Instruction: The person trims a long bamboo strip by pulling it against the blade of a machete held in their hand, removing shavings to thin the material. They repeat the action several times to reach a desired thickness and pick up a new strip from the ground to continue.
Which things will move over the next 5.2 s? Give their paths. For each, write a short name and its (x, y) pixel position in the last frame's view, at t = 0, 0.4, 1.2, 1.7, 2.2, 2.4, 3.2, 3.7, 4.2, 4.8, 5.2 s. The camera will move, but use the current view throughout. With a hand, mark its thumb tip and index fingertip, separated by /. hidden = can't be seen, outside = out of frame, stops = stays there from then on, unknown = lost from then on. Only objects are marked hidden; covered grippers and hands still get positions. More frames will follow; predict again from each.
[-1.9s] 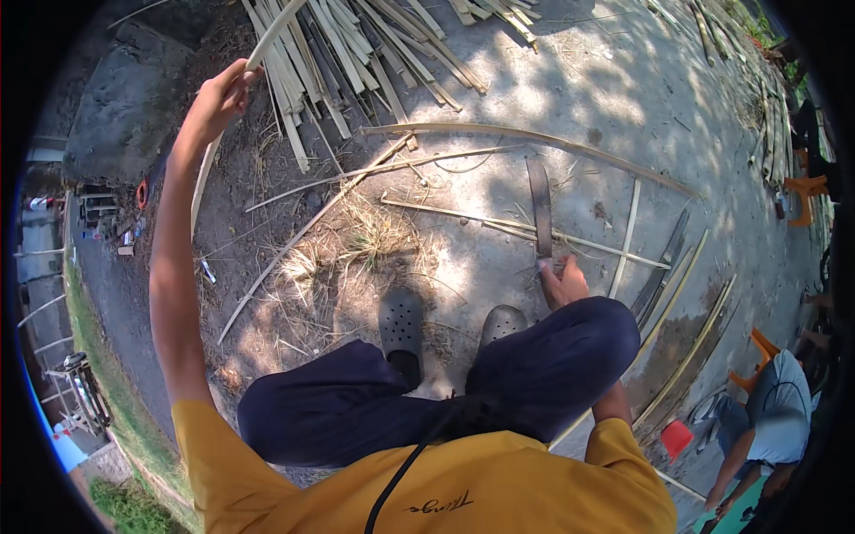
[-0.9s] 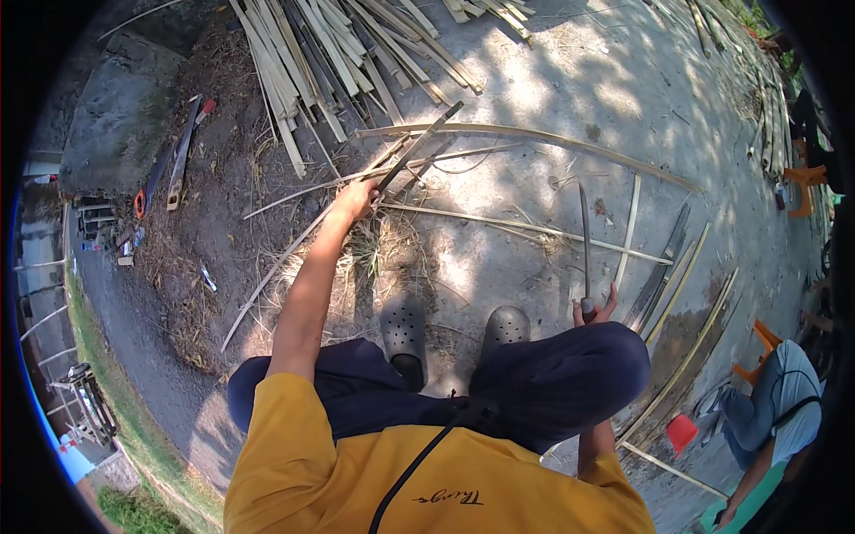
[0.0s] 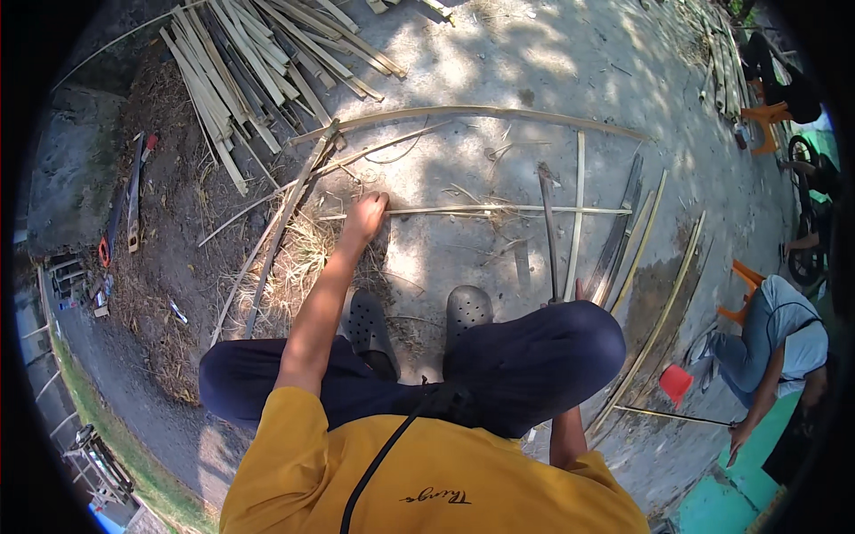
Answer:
machete: (550, 243) (530, 222) (437, 266) (425, 244) (407, 278) (422, 233) (410, 269) (410, 249) (405, 249) (408, 264) (406, 268)
thin pale bamboo strip: (478, 208) (474, 202) (463, 232) (425, 236) (400, 257) (393, 220) (417, 241) (417, 233) stops
left hand: (387, 209)/(384, 200) (377, 213)/(371, 214) (408, 284)/(406, 285) (387, 295)/(383, 295) (350, 320)/(348, 325) (352, 304)/(352, 310) (401, 285)/(410, 293) (405, 282)/(410, 295) (404, 279)/(411, 293) (400, 275)/(406, 283) (404, 273)/(407, 278)
right hand: (540, 302)/(575, 282) (529, 281)/(567, 253) (477, 297)/(482, 255) (470, 266)/(468, 226) (465, 281)/(449, 238) (481, 255)/(478, 206) (450, 277)/(446, 244) (450, 268)/(450, 235) (450, 266)/(446, 233) (451, 271)/(448, 236) (443, 275)/(443, 239)

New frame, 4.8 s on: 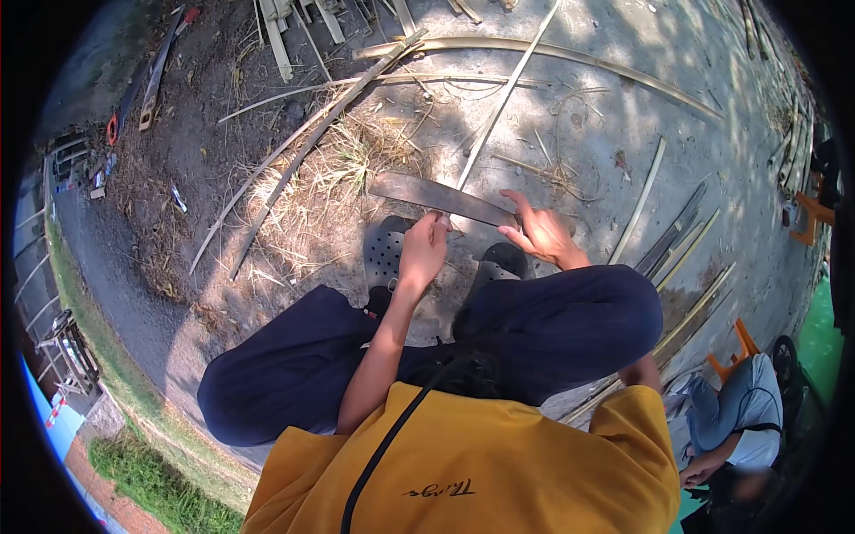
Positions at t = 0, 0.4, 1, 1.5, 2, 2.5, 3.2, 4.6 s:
machete: (460, 203) (456, 207) (456, 190) (451, 185) (470, 163) (451, 174) (459, 172) (485, 148)
thin pale bamboo strip: (470, 163) (471, 168) (474, 158) (472, 158) (471, 144) (468, 138) (478, 139) (492, 129)
right hand: (502, 224)/(507, 186) (493, 227)/(501, 187) (496, 211)/(501, 181) (492, 206)/(500, 180) (503, 183)/(511, 157) (488, 200)/(497, 168) (496, 198)/(504, 172) (515, 182)/(526, 156)

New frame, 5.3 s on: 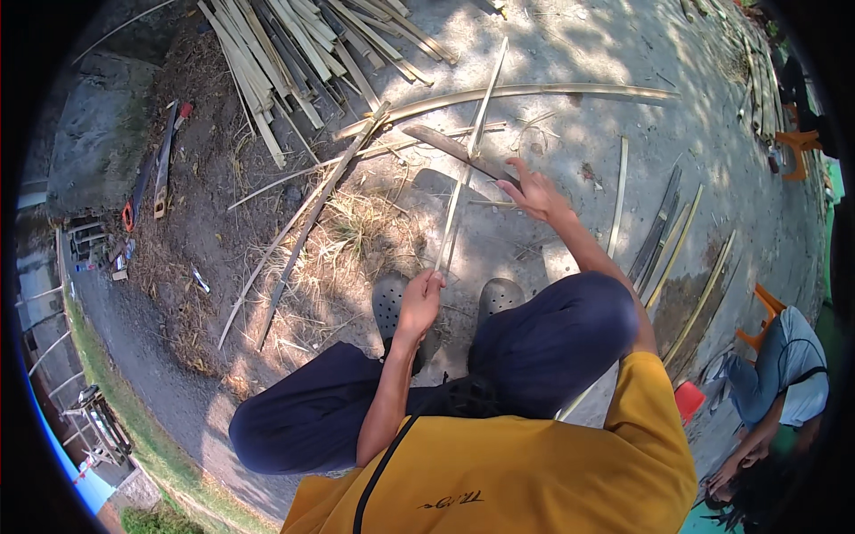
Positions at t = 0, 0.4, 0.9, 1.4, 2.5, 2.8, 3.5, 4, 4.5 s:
machete: (474, 160) (481, 155) (483, 151) (488, 147) (482, 151) (505, 179) (510, 182) (523, 157) (502, 147)
thin pale bamboo strip: (460, 184) (456, 187) (456, 181) (443, 202) (277, 160) (188, 106) (254, 130) outside outside
left hand: (438, 270)/(441, 284) (430, 277)/(432, 290) (417, 295)/(421, 312) (398, 331)/(401, 348) unknown
right hand: (500, 178)/(510, 158) (504, 176)/(514, 155) (509, 164)/(521, 143) (517, 163)/(529, 145) (504, 179)/(502, 174) (518, 206)/(513, 213) (515, 225)/(510, 213) (541, 188)/(547, 207) (519, 186)/(527, 193)

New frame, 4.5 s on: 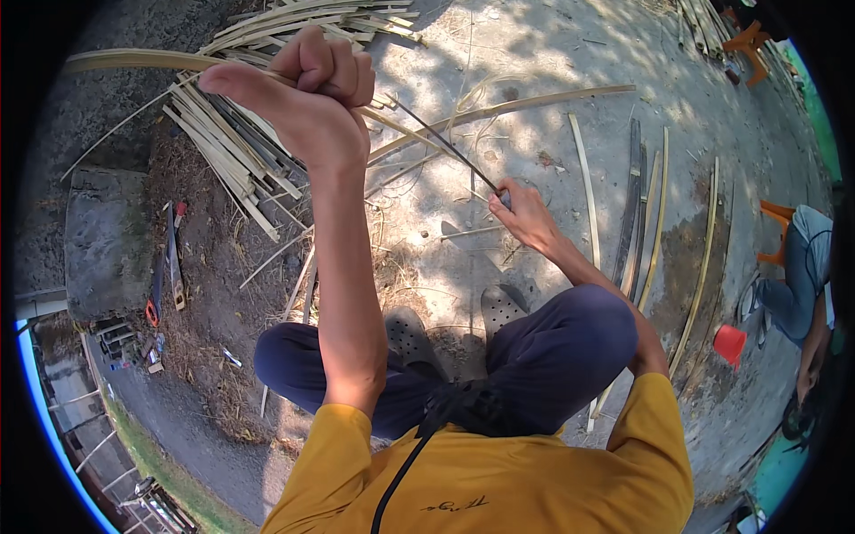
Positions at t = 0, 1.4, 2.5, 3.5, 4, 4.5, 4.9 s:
machete: (465, 162) (564, 194) (569, 191) (495, 215) stops
thin pale bamboo strip: (297, 81) (264, 201) (318, 296) (344, 286) (367, 213) (427, 175) (411, 185)
left hand: (187, 98)/(301, 87) (205, 176)/(253, 173) (296, 315)/(306, 307) (316, 327)/(319, 320) (263, 317)/(269, 308) (394, 248)/(403, 259) (388, 245)/(398, 253)
right hand: (490, 192)/(503, 197) (572, 223)/(566, 235) (595, 227)/(603, 219) (394, 237)/(381, 227) (457, 113)/(450, 112) (453, 136)/(446, 132) (525, 172)/(540, 147)

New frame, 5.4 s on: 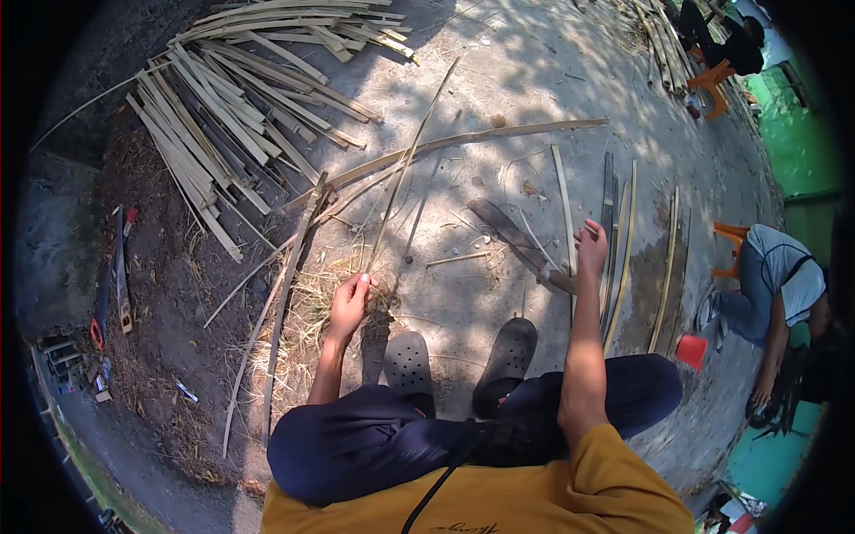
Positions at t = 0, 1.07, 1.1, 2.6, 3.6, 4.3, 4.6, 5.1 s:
machete: (521, 244) (467, 236) (462, 239) (379, 290) (369, 300) (363, 310) (372, 277) (371, 267)
thin pale bamboo strip: (394, 198) (406, 226) (407, 228) (411, 221) (403, 256) (399, 257) (405, 251) (402, 246)
left hand: (365, 273)/(375, 284) (380, 286)/(387, 288) (382, 285)/(388, 286) (392, 294)/(394, 295) (371, 327)/(370, 323) (382, 312)/(385, 312) stops
right hand: (584, 224)/(583, 218) (518, 261)/(533, 245) (513, 266)/(526, 249) (447, 291)/(449, 253) (437, 313)/(441, 281) (425, 329)/(440, 315) (435, 293)/(451, 281) (432, 288)/(444, 282)

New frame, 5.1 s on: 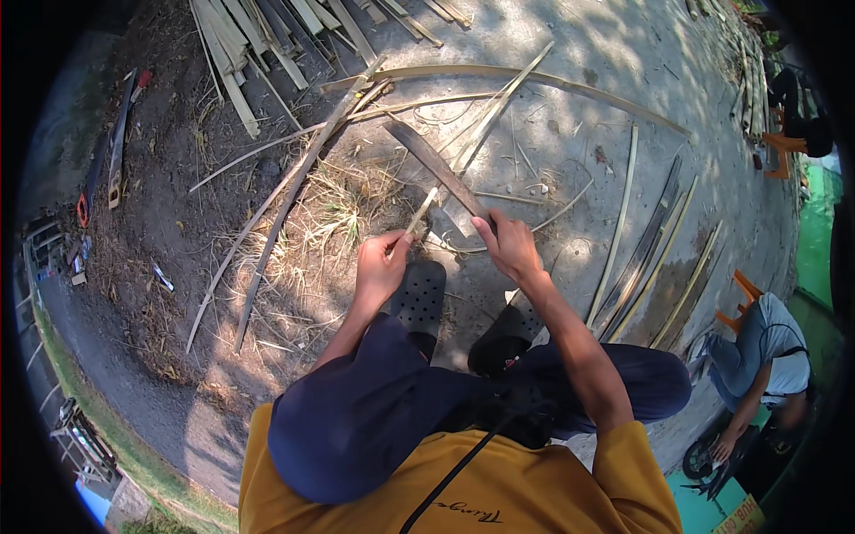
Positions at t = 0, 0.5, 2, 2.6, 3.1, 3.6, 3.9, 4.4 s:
machete: (448, 178) (435, 187) (415, 224) (417, 223) (433, 191) (481, 135) (475, 159) (494, 159)
thin pale bamboo strip: (456, 163) (447, 171) (443, 182) (429, 201) (414, 214) (264, 183) outside hidden
left hand: (407, 233)/(413, 234) (405, 232)/(409, 231) (384, 251)/(389, 248) (367, 273)/(372, 274) (348, 279)/(353, 279) (196, 226)/(192, 224) unknown
right hand: (474, 220)/(485, 217) (472, 225)/(484, 219) (456, 241)/(466, 221) (458, 241)/(470, 223) (465, 226)/(479, 207) (495, 175)/(501, 176) (478, 184)/(473, 195) (496, 176)/(482, 193)

